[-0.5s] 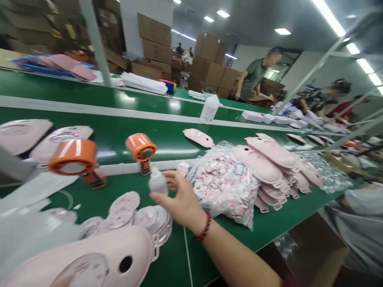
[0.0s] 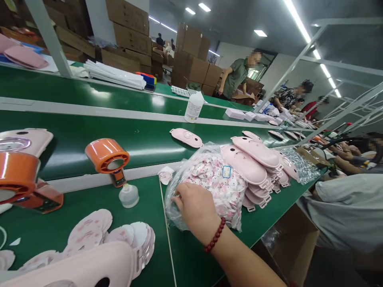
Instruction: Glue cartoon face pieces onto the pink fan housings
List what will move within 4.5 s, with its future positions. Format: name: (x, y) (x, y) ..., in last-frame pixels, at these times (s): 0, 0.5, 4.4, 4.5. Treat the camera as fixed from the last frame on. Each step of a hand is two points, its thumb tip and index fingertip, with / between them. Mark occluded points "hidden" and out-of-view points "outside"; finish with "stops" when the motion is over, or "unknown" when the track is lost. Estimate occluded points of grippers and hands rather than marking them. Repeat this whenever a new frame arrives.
right hand: (170, 200)/(172, 197) (133, 273)/(120, 266) unknown

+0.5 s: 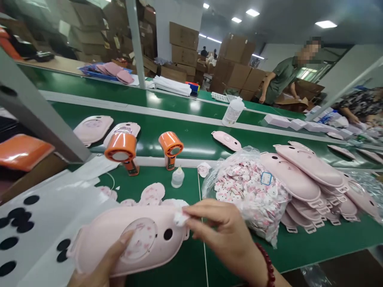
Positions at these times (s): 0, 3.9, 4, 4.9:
pink fan housing: hidden (103, 286) outside (103, 251)
right hand: (190, 221)/(182, 213) (127, 274)/(140, 239) (125, 278)/(138, 243) (172, 187)/(179, 176)

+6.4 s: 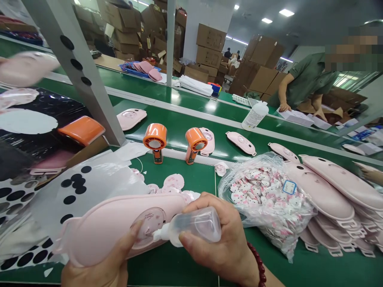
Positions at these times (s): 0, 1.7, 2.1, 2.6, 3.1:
pink fan housing: (123, 227) hidden hidden hidden (144, 225)
small clear glue bottle: (193, 226) (196, 171) stops
right hand: (182, 236)/(184, 221) (234, 191)/(234, 192) (232, 191)/(232, 190) (227, 193)/(229, 193) (166, 235)/(157, 218)

